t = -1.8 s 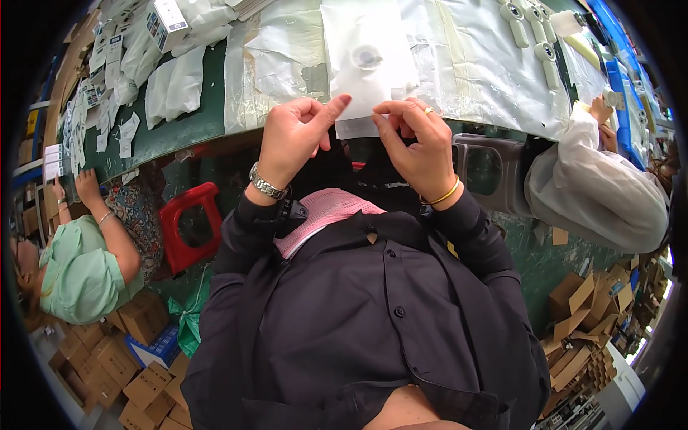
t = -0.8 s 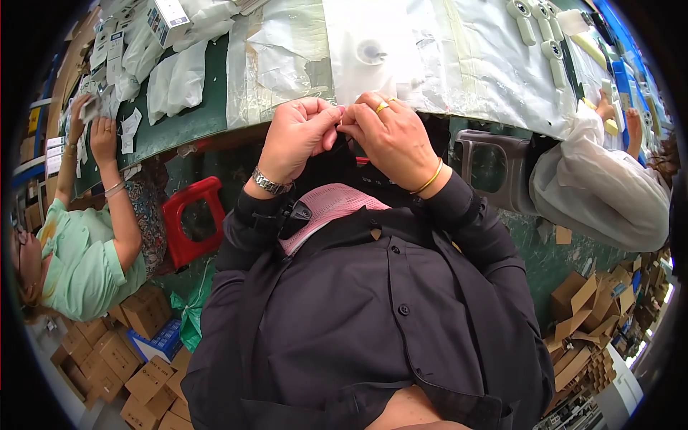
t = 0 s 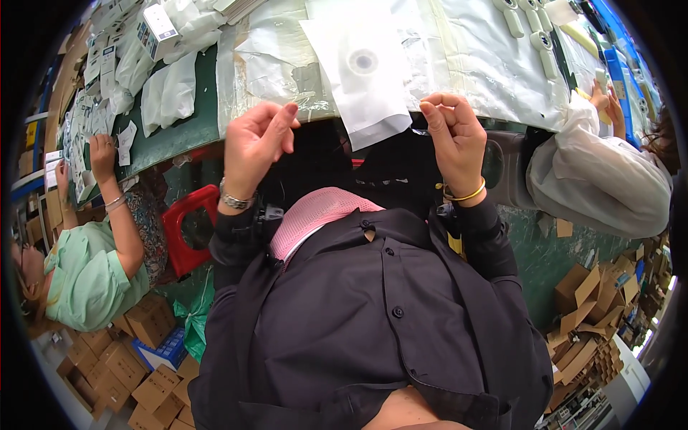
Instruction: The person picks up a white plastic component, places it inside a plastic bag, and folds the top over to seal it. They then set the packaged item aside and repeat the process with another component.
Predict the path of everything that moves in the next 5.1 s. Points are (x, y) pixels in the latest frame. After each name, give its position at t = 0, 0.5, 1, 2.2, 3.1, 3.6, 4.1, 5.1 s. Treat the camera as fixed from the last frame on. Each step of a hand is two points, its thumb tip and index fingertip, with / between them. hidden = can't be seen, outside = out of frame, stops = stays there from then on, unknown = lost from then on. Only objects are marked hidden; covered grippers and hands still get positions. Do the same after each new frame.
white handheld fan in a frosted bag: (363, 73) (356, 76) (356, 77) (348, 74) (255, 57) (180, 80) (166, 92) (166, 92)
white handheld fan: (511, 14) (511, 14) (511, 14) (511, 14) (511, 14) (511, 14) (511, 14) (466, 24)
white handheld fan: (532, 14) (532, 14) (532, 14) (532, 14) (532, 14) (532, 14) (532, 14) (484, 18)
left hand: (298, 108)/(301, 121) (319, 119)/(316, 136) (325, 117)/(339, 105) (315, 71)/(304, 79) (268, 64)/(247, 50) (192, 95)/(179, 81) (225, 72)/(206, 56) (259, 74)/(256, 65)
right hand: (424, 110)/(425, 101) (446, 112)/(451, 98) (390, 119)/(374, 102) (373, 65)/(396, 85) (404, 57)/(407, 79) (406, 59)/(411, 80) (401, 52)/(406, 66) (473, 45)/(483, 33)

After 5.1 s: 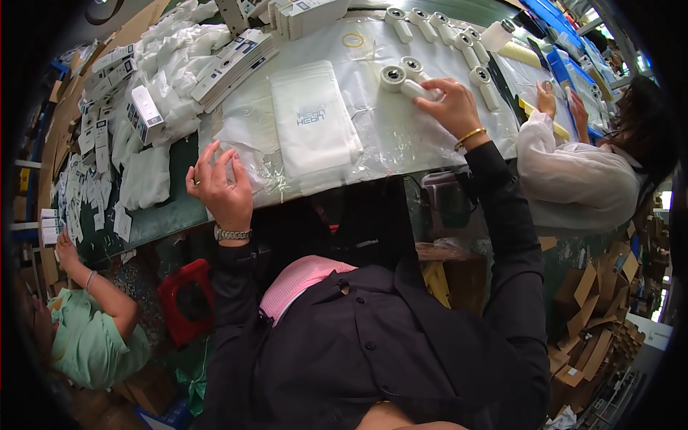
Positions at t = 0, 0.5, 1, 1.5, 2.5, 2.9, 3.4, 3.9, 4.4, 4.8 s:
white handheld fan: (406, 84) (400, 135) (387, 139) (340, 164) (336, 186) (335, 190) (330, 172) (322, 162) (313, 119) (311, 120)
frosted plastic bag: (313, 118) (313, 118) (313, 118) (311, 119) (313, 123) (314, 127) (313, 131) (315, 132) stops
white handheld fan: (421, 73) (394, 99) stops
left hand: (236, 159)/(233, 151) (266, 159)/(263, 152) (309, 172)/(310, 159) (311, 165)/(313, 160) (310, 158)/(309, 156) (307, 156)/(310, 151) (300, 165)/(296, 152) (309, 181)/(316, 188) (307, 187)/(314, 196) (300, 183)/(305, 191)
right hand: (418, 100)/(425, 85) (397, 134)/(398, 112) (370, 155)/(382, 131) (341, 185)/(347, 154) (343, 208)/(350, 170) (336, 216)/(338, 163) (325, 193)/(331, 153) (328, 186)/(330, 152) (327, 138)/(331, 104) (348, 167)/(350, 148)

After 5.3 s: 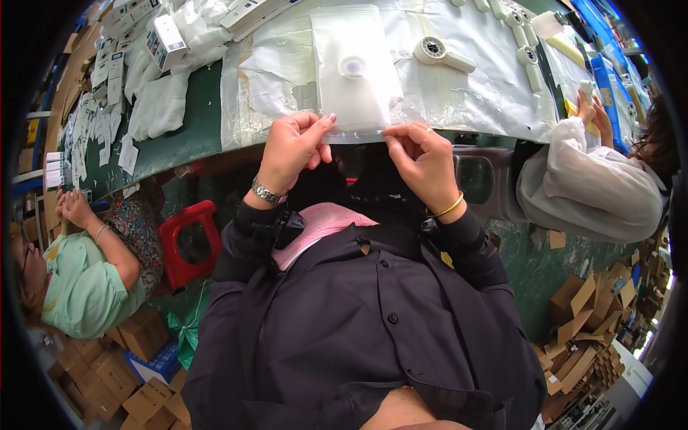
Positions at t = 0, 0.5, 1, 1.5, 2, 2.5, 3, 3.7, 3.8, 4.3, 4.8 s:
white handheld fan: (351, 62) (353, 63) (353, 64) (351, 68) (347, 70) (348, 72) (350, 86) (346, 89) (345, 89) (350, 86) (324, 76)
frosted plastic bag: (354, 80) (356, 77) (354, 75) (349, 79) (345, 86) (347, 83) (350, 88) (346, 91) (345, 91) (350, 87) (324, 76)
left hand: (330, 115)/(332, 130) (324, 116)/(328, 133) (328, 117)/(334, 133) (309, 119)/(313, 132) (290, 120)/(287, 99) (315, 121)/(326, 107) (325, 75)/(318, 85) (324, 75)/(313, 90) (323, 74)/(312, 91) (335, 75)/(311, 60) (330, 75)/(306, 62)
right hand: (391, 138)/(390, 135) (335, 136)/(342, 127) (334, 136)/(342, 128) (436, 106)/(435, 101) (398, 130)/(398, 110) (378, 121)/(367, 109) (376, 80)/(383, 91) (369, 80)/(381, 92) (368, 82)/(380, 90) (397, 76)/(402, 73) (400, 78)/(403, 74)

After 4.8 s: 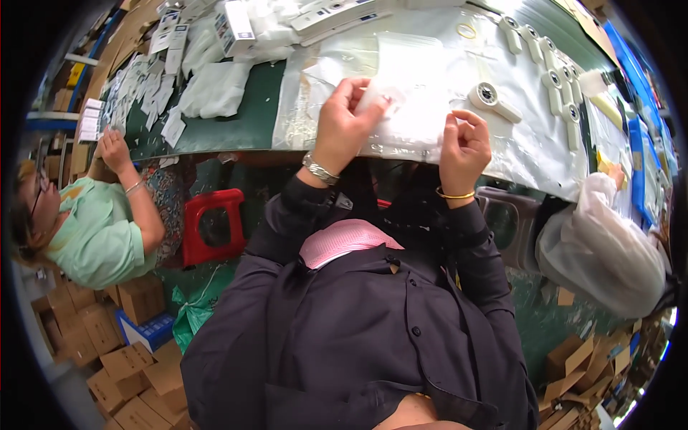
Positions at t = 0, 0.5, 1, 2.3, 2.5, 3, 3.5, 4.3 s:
white handheld fan: (381, 101) (253, 91) stops
frosted plastic bag: (381, 101) (255, 88) (248, 91) stops
white handheld fan: (493, 101) (493, 101) (493, 101) (432, 129) (424, 138) (409, 167) (409, 159) (409, 135)
left hand: (386, 100)/(364, 83) (255, 99)/(238, 88) (313, 97)/(308, 84) (389, 133)/(395, 120) (389, 126)/(395, 118) (391, 122)/(394, 119) (394, 126)/(398, 120) (385, 145)/(388, 149)
right hand: (449, 115)/(453, 112) (449, 115)/(452, 113) (442, 117)/(449, 112) (419, 152)/(436, 123) (413, 160)/(426, 129) (407, 196)/(406, 162) (400, 185)/(414, 135) (402, 160)/(415, 126)

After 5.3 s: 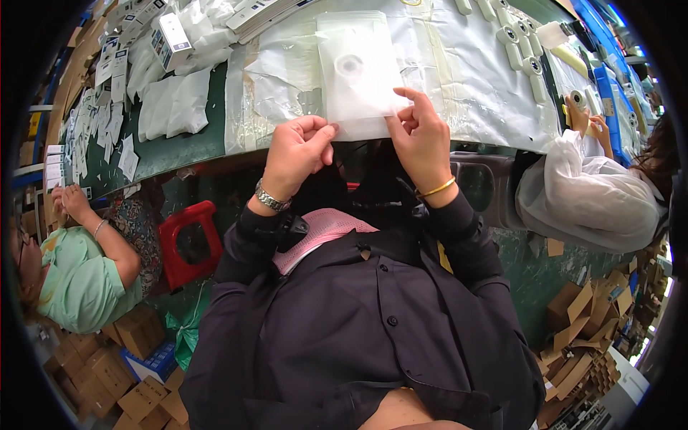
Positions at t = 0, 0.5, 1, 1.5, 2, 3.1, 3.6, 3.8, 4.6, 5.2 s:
white handheld fan: (349, 62) (349, 67) (349, 67) (348, 67) (349, 67) (343, 77) (352, 91) (352, 93) (346, 94) (353, 94)
frosted plastic bag: (356, 83) (357, 86) (356, 80) (356, 80) (354, 82) (346, 91) (352, 94) (352, 96) (346, 96) (353, 94)
left hand: (336, 127)/(337, 134) (326, 118)/(329, 130) (326, 121)/(332, 135) (327, 121)/(334, 135) (325, 121)/(328, 133) (317, 128)/(331, 112) (330, 87)/(322, 87) (329, 78)/(321, 82) (318, 76)/(312, 76) (359, 93)/(336, 70)
right hand: (389, 116)/(398, 91) (387, 136)/(389, 129) (334, 137)/(341, 128) (333, 139)/(343, 130) (382, 131)/(388, 125) (383, 131)/(364, 120) (376, 87)/(383, 95) (375, 83)/(384, 98) (369, 90)/(381, 105) (387, 85)/(396, 74)

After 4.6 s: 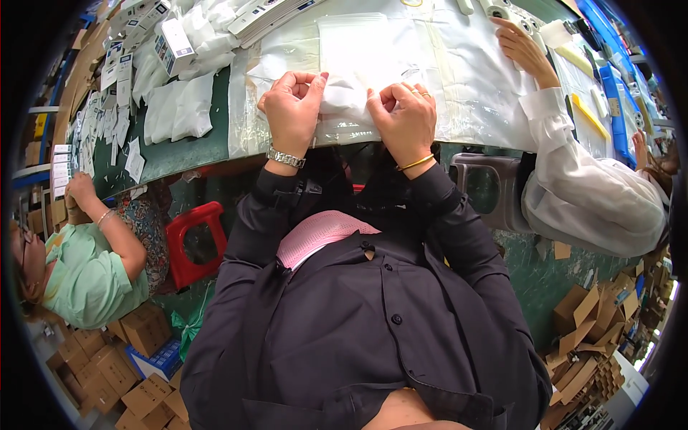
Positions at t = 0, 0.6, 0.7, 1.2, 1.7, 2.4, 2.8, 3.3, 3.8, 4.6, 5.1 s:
white handheld fan: (346, 97) (352, 97) (350, 97) (240, 80) (186, 104) stops
frosted plastic bag: (346, 99) (352, 97) (350, 97) (243, 76) (186, 104) stops
white handheld fan: (504, 39) (504, 39) (504, 39) (504, 39) (504, 39) (504, 39) (505, 29) (456, 77) (468, 109) (396, 114) (372, 144)
white handheld fan: hidden (516, 42) (516, 42) (516, 42) (516, 42) (516, 42) (515, 43) (462, 62) (465, 68) stops
left hand: (320, 79)/(314, 79) (360, 95)/(336, 73) (359, 96)/(335, 72) (252, 88)/(225, 78) (194, 111)/(173, 96) (280, 97)/(273, 82) (280, 98)/(277, 90) (281, 96)/(278, 91) (299, 100)/(295, 92) (349, 115)/(350, 108) (346, 108)/(343, 105)
right hand: (370, 93)/(383, 107) (388, 87)/(397, 76) (387, 87)/(396, 76) (387, 88)/(396, 80) (385, 90)/(392, 84) (490, 46)/(503, 48) (491, 49)/(509, 51) (463, 94)/(464, 71) (455, 101)/(459, 77) (383, 139)/(394, 103) (377, 173)/(370, 139)

